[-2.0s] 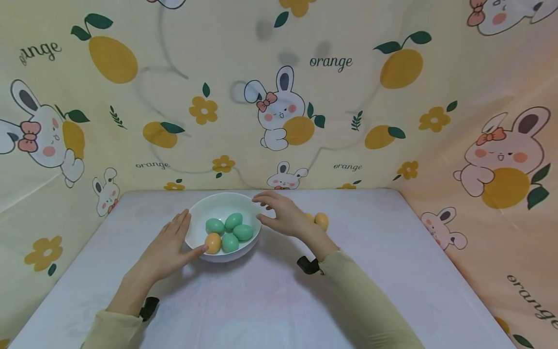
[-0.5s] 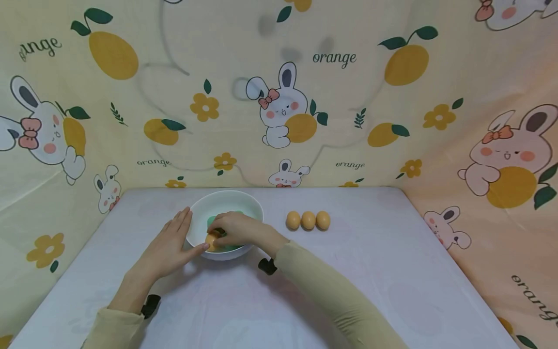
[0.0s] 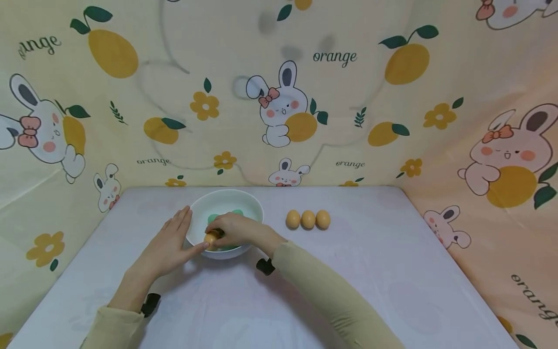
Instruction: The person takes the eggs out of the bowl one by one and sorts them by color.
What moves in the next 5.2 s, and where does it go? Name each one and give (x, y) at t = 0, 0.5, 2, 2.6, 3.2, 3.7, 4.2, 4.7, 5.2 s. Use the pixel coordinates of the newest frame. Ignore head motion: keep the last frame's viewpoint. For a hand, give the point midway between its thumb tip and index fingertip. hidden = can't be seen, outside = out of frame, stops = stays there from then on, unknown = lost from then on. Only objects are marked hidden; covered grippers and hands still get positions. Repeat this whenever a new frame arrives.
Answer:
orange-brown egg: (211, 239) (209, 236) (235, 215) (269, 207) (303, 201) (324, 202) (337, 207) (340, 216) (338, 221)
right hand: (214, 240) (214, 235) (240, 217) (275, 207) (308, 202) (329, 203) (342, 207) (345, 215) (344, 220)

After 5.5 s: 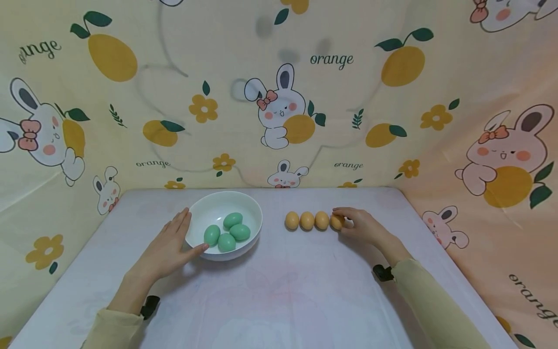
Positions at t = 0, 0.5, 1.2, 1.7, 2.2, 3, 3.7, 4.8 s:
right hand: (342, 221) (342, 221) (332, 208) (303, 204) (274, 206) (230, 219) (214, 228) (211, 234)

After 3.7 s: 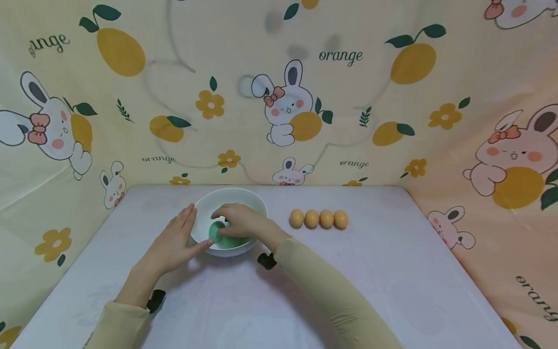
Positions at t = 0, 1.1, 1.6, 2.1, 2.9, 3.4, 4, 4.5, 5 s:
green egg: (216, 231) (215, 231) (216, 227) (219, 222) (239, 214) (264, 217) (286, 226) (297, 236) (298, 247)
right hand: (220, 225) (217, 230) (217, 225) (221, 221) (242, 215) (268, 216) (289, 227) (300, 236) (302, 246)

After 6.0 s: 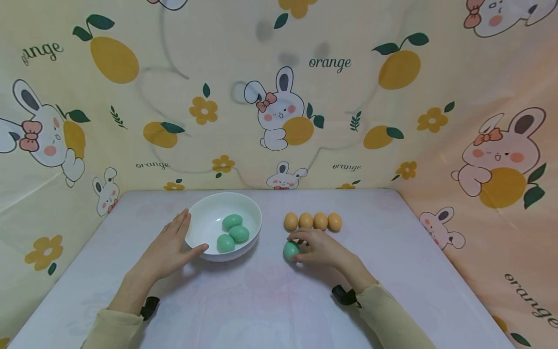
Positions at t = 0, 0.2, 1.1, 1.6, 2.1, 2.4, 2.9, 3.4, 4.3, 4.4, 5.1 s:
green egg: (225, 243) (225, 243) (225, 243) (225, 243) (225, 243) (225, 243) (223, 243) (222, 243) (221, 236) (221, 235) (230, 227)
right hand: (295, 250) (295, 247) (284, 223) (263, 218) (240, 227) (232, 234) (227, 242) (226, 244) (225, 238) (224, 238) (234, 228)

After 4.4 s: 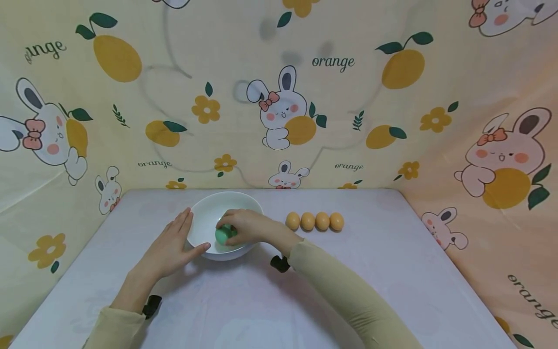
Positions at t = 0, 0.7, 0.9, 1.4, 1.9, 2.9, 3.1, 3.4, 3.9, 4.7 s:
green egg: (223, 235) (232, 226) (238, 225) (258, 221) (289, 220) (308, 245) (307, 248) stops
right hand: (226, 237) (237, 227) (242, 226) (262, 223) (293, 222) (312, 246) (312, 250) stops

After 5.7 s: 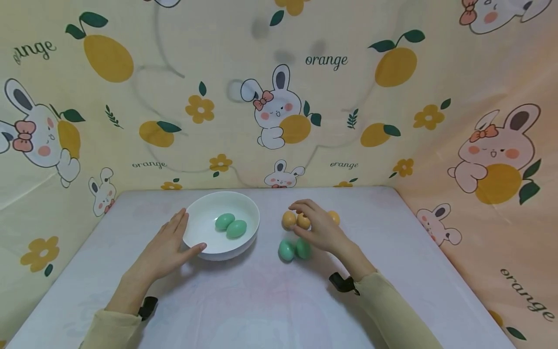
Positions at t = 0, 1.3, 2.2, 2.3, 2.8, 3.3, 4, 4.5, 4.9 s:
green egg: (225, 222) (225, 222) (222, 224) (222, 224) (221, 228) (219, 228) (219, 222) (224, 218) (235, 212)
right hand: (295, 218) (228, 223) (223, 227) (223, 228) (224, 229) (223, 229) (222, 224) (227, 220) (239, 215)

